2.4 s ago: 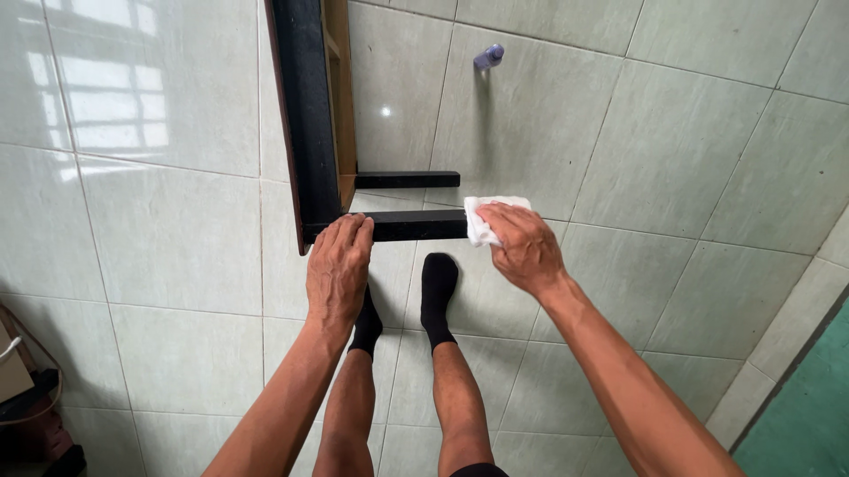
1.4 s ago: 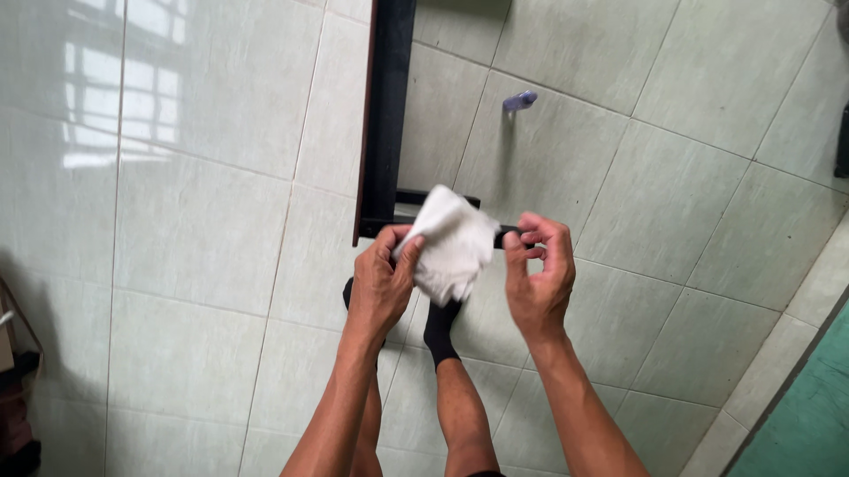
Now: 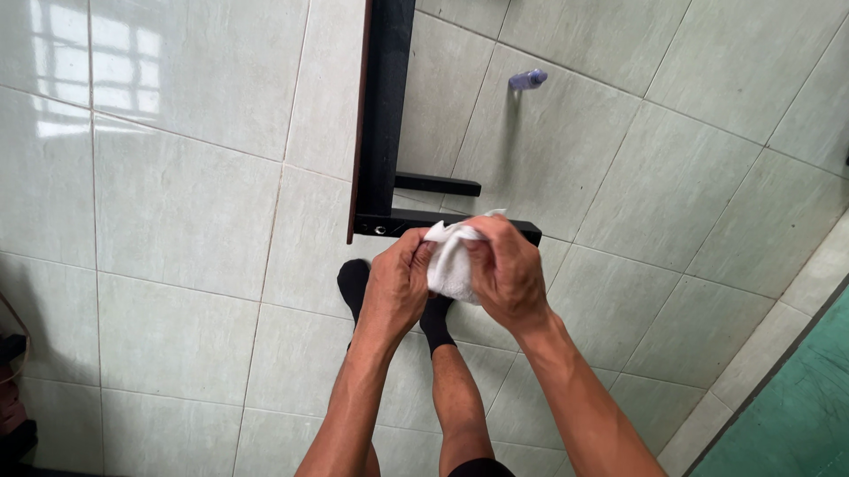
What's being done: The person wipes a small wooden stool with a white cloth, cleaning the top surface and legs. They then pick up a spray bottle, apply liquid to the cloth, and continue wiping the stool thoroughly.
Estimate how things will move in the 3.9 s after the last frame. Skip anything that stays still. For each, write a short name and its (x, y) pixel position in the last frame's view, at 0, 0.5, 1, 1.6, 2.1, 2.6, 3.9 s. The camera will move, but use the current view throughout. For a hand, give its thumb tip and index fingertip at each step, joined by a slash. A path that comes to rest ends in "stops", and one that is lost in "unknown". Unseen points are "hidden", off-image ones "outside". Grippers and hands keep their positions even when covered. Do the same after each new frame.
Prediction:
white cloth: (454, 260) (449, 250) (469, 205) (468, 210) (491, 222) (504, 223) (418, 216)
left hand: (434, 243)/(446, 240) (454, 273)/(449, 258) (411, 215)/(403, 186) (404, 222)/(398, 186) (458, 242)/(477, 205) (468, 240)/(483, 223) (397, 224)/(403, 204)
right hand: (460, 234)/(464, 220) (446, 226)/(457, 233) (474, 214)/(468, 197) (469, 225)/(458, 200) (493, 246)/(487, 211) (500, 257)/(500, 220) (430, 231)/(413, 200)

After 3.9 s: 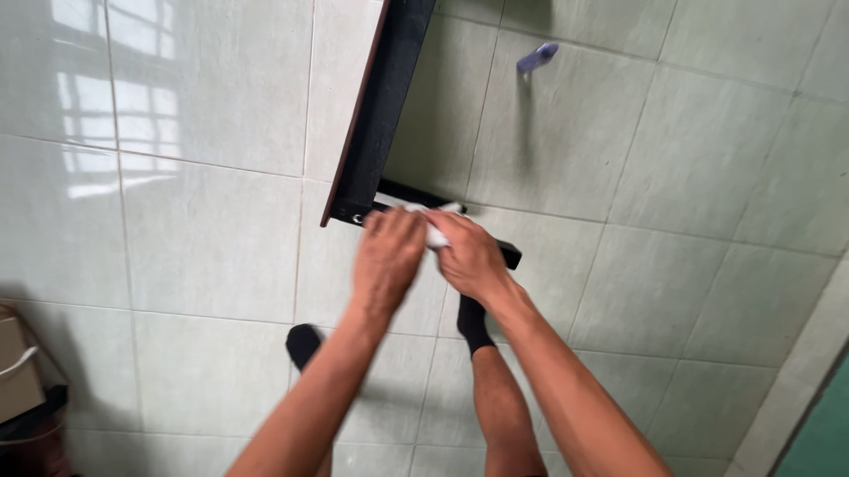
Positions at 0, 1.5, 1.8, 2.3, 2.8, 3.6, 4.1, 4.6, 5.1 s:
white cloth: (434, 225) (499, 267) (514, 258) (483, 222) (415, 154) (439, 182) (414, 172) (519, 260) (483, 245)
left hand: (413, 235)/(417, 214) (485, 293)/(490, 266) (505, 280)/(498, 270) (494, 246)/(490, 237) (437, 182)/(436, 169) (462, 209)/(459, 202) (440, 198)/(434, 192) (533, 283)/(528, 272) (475, 262)/(461, 234)
right hand: (448, 239)/(427, 209) (504, 285)/(495, 255) (527, 290)/(508, 263) (504, 256)/(481, 246) (451, 193)/(428, 193) (490, 204)/(458, 212) (460, 200)/(433, 201) (564, 284)/(540, 279) (498, 274)/(484, 249)

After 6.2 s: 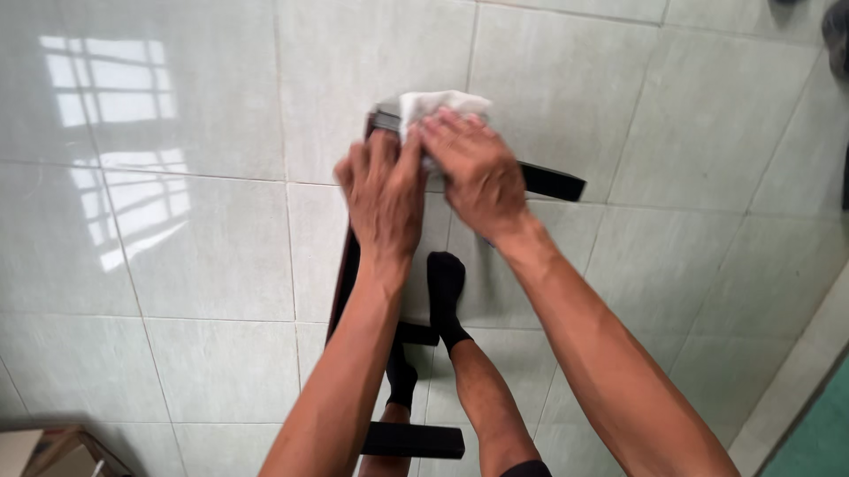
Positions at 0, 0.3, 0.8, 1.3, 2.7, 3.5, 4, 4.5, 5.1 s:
white cloth: (438, 117) (516, 161) (526, 166) (444, 127) (565, 166) (520, 159) (596, 226) outside outside
left hand: (414, 161)/(411, 131) (470, 186)/(477, 170) (504, 176)/(504, 176) (403, 133)/(414, 130) (527, 206)/(544, 173) (465, 163)/(478, 151) (525, 247)/(501, 204) outside outside
right hand: (453, 152)/(423, 124) (513, 175)/(500, 146) (533, 181)/(522, 161) (435, 155)/(427, 129) (551, 212)/(548, 174) (502, 166)/(493, 151) (626, 232)/(605, 214) outside outside

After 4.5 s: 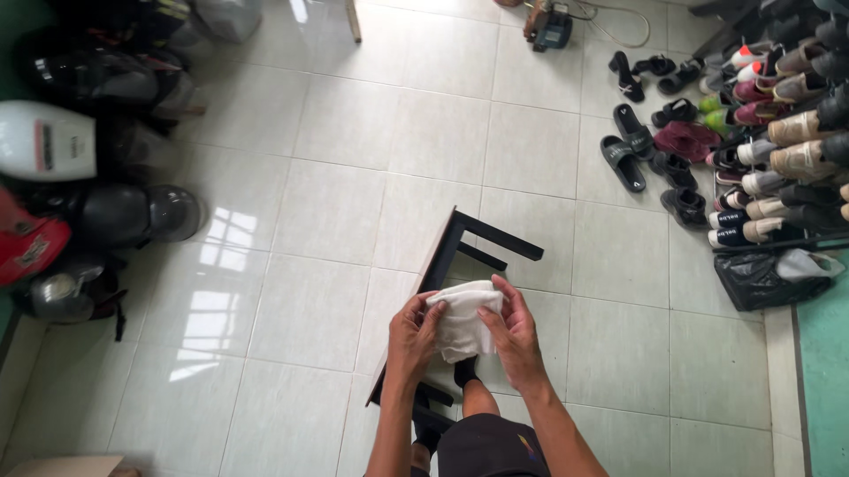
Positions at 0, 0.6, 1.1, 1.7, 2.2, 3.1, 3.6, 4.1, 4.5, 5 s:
white cloth: (463, 318) (471, 322) (490, 314) (479, 331) (476, 325) (526, 289) (544, 251) (519, 210) (576, 274) (523, 229)
left hand: (446, 303)/(443, 293) (451, 329)/(446, 323) (469, 331)/(460, 328) (471, 352)/(458, 350) (472, 348)/(458, 345) (499, 288)/(500, 278) (528, 254)/(536, 239) (516, 220)/(522, 210) (573, 279)/(575, 277) (515, 229)/(517, 226)
right hand: (485, 308)/(488, 283) (487, 309)/(482, 278) (505, 312)/(489, 281) (488, 324)/(474, 305) (486, 324)/(474, 311) (545, 292)/(525, 274) (558, 266)/(542, 238) (519, 231)/(520, 213) (581, 296)/(577, 275) (515, 245)/(514, 233)

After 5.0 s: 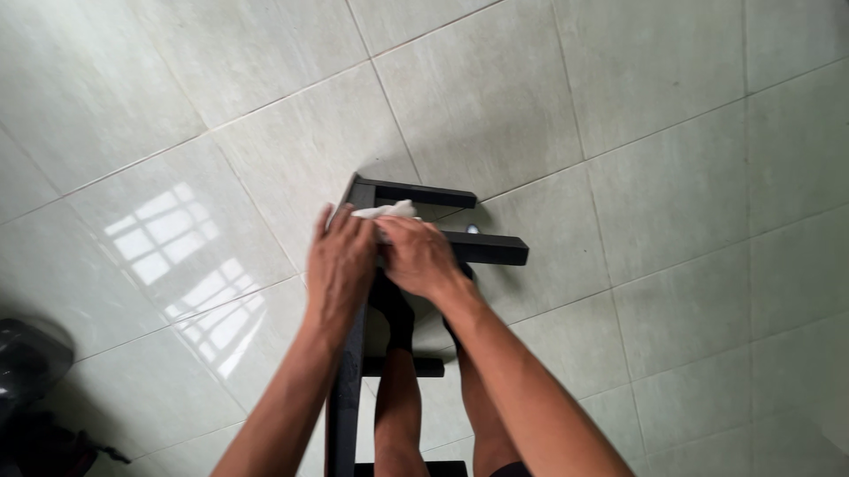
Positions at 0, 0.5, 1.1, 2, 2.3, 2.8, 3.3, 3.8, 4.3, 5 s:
white cloth: (385, 216) (468, 230) (465, 230) (417, 227) (373, 218) (388, 226) (310, 400) outside outside (289, 469)
left hand: (367, 238)/(369, 227) (446, 251)/(451, 231) (441, 290)/(452, 253) (412, 268)/(411, 233) (359, 247)/(361, 221) (378, 264)/(377, 238) (304, 443)/(298, 430) outside outside outside
right hand: (388, 244)/(377, 223) (476, 255)/(463, 229) (478, 271)/(453, 241) (422, 242)/(415, 225) (391, 236)/(372, 220) (406, 261)/(384, 230) (339, 425)/(307, 412) outside outside (316, 465)/outside

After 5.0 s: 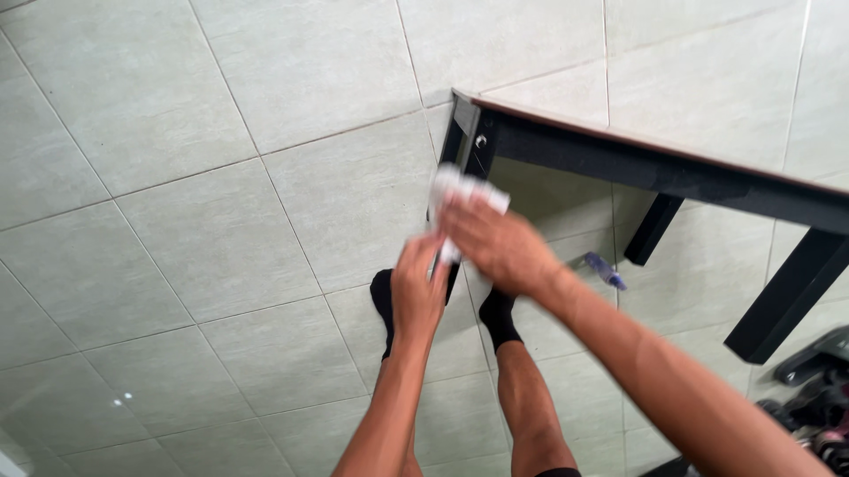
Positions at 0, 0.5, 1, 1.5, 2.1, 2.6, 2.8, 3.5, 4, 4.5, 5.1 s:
white cloth: (462, 203) (399, 325) (406, 257) (403, 234) (447, 310) (538, 107) (551, 32) (500, 120) (643, 250) (775, 331) (789, 284)
left hand: (445, 258)/(444, 236) (391, 362)/(392, 341) (394, 268)/(391, 245) (405, 238)/(391, 232) (436, 312)/(426, 315) (502, 163)/(500, 144) (527, 114)/(510, 81) (481, 166)/(473, 149) (613, 273)/(620, 262) (761, 338)/(776, 332) (779, 288)/(787, 280)
right hand: (477, 242)/(442, 224) (404, 357)/(394, 336) (414, 278)/(415, 263) (420, 244)/(416, 223) (448, 339)/(455, 304) (516, 142)/(508, 127) (527, 72)/(515, 48) (514, 162)/(493, 143) (647, 278)/(642, 270) (760, 344)/(767, 333) (770, 308)/(798, 276)

